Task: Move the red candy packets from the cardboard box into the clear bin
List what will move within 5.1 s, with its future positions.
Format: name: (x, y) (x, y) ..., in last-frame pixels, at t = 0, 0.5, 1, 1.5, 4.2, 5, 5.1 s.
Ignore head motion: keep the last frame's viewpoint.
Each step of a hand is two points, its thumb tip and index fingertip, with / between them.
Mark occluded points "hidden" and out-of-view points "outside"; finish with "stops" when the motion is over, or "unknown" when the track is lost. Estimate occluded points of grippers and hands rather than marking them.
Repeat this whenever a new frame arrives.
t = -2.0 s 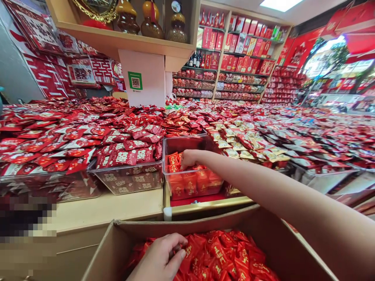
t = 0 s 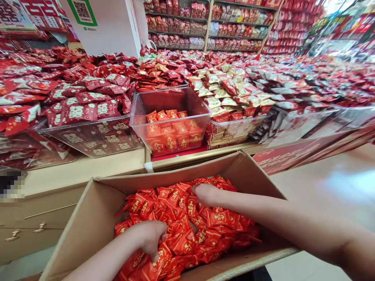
red candy packet: (177, 210) (175, 201) (176, 196) (177, 191) hidden hidden hidden
left hand: (156, 266)/(165, 246) (182, 211)/(179, 197) (172, 188)/(181, 188) (181, 194)/(179, 183) (160, 236)/(162, 236) (168, 185)/(178, 180) (165, 182)/(177, 181)
right hand: (200, 201)/(197, 197) (178, 199)/(183, 206) (181, 188)/(183, 192) (183, 178)/(184, 185) unknown

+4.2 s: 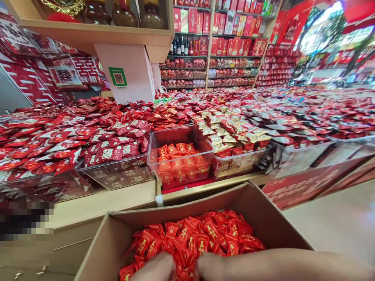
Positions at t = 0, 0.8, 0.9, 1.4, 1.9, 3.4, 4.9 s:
red candy packet: hidden (186, 227) (184, 226) (181, 223) (176, 218) (156, 139) hidden
left hand: outside (182, 220)/(190, 214) (178, 216)/(190, 215) (183, 226)/(177, 202) (182, 224)/(173, 203) (166, 212)/(169, 207) unknown

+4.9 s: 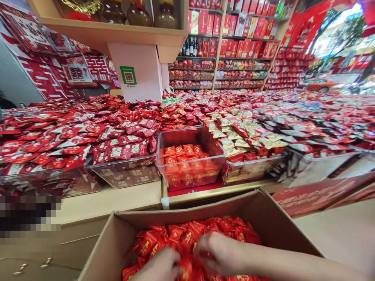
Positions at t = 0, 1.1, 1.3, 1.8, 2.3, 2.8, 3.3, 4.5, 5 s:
red candy packet: hidden (189, 219) (191, 229) (191, 226) (189, 231) (181, 234) (195, 171) (188, 148) hidden
right hand: (204, 263)/(196, 261) (201, 221)/(192, 220) (200, 241)/(189, 227) (200, 222)/(201, 213) (197, 228)/(201, 222) (199, 242)/(192, 240) (209, 179)/(206, 181) (199, 159)/(197, 159) (187, 163)/(187, 163)

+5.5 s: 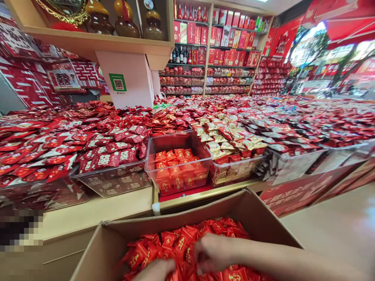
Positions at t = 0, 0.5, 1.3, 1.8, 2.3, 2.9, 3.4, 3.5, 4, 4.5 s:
red candy packet: hidden (183, 238) (182, 232) (173, 235) (170, 157) (170, 159) hidden hidden hidden hidden
red candy packet: hidden hidden hidden hidden hidden hidden hidden hidden (181, 263) (184, 243)
right hand: (199, 276)/(197, 271) (188, 228)/(190, 239) (192, 224)/(193, 229) (195, 251)/(191, 254) (173, 158)/(174, 158) (174, 170)/(176, 169) (173, 155)/(171, 155) (169, 156)/(168, 156) (193, 272)/(186, 259) (187, 261)/(187, 255)

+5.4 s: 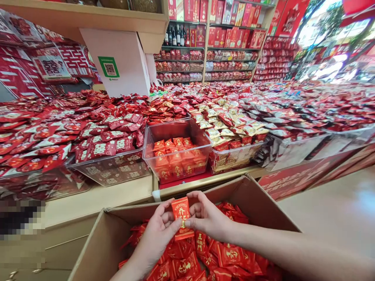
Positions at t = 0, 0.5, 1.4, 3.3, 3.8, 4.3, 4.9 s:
red candy packet: (182, 217) (170, 205) (157, 148) (158, 146) hidden hidden hidden
left hand: (181, 217)/(176, 200) (153, 205)/(164, 207) (167, 209)/(170, 212) unknown
right hand: (185, 223)/(187, 200) (186, 213)/(184, 219) (162, 164)/(161, 158) (163, 154)/(162, 150) (151, 145)/(148, 144) (200, 267)/(187, 254) (186, 233)/(188, 239)

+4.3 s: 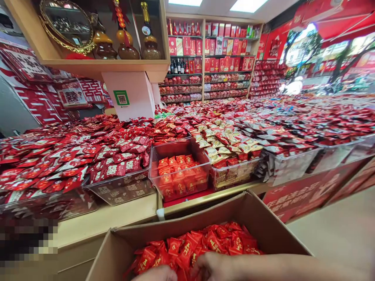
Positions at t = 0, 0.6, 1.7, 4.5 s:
red candy packet: hidden (189, 248) (180, 243) hidden
left hand: (182, 272)/(184, 273) (179, 234)/(182, 231) (182, 256)/(186, 238) unknown
right hand: outside/(194, 280) (191, 252)/(193, 260) (192, 239)/(182, 232) unknown

